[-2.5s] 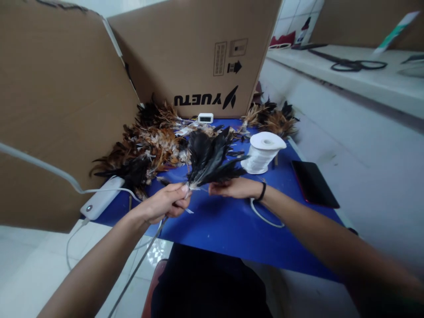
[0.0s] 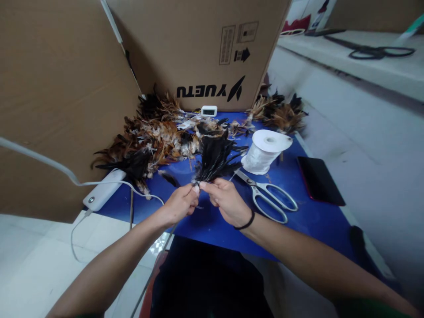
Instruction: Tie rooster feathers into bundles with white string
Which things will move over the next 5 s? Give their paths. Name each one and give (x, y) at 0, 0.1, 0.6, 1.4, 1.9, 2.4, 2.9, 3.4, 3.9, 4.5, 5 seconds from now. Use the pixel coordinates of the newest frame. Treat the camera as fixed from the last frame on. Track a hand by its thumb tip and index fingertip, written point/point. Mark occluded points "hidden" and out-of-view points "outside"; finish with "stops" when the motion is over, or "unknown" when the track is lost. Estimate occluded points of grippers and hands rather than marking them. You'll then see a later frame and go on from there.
black feather bundle on a stick: (213, 162) (214, 162) (209, 165) (208, 165) (208, 165) (211, 168) (210, 168) (211, 171) (210, 173) stops
left hand: (204, 186)/(198, 196) (205, 185)/(199, 195) (201, 189)/(193, 201) (197, 190)/(193, 201) (199, 190)/(195, 201) (201, 191)/(198, 202) (202, 192)/(199, 206) (202, 196)/(202, 208) (198, 194)/(203, 205) (203, 197)/(201, 208) (203, 200)/(203, 207)
right hand: (200, 183)/(212, 190) (201, 183)/(215, 191) (200, 186)/(209, 196) (201, 190)/(206, 193) (203, 192)/(207, 193) (200, 191)/(212, 198) (201, 192)/(213, 201) (202, 193)/(210, 199) stops

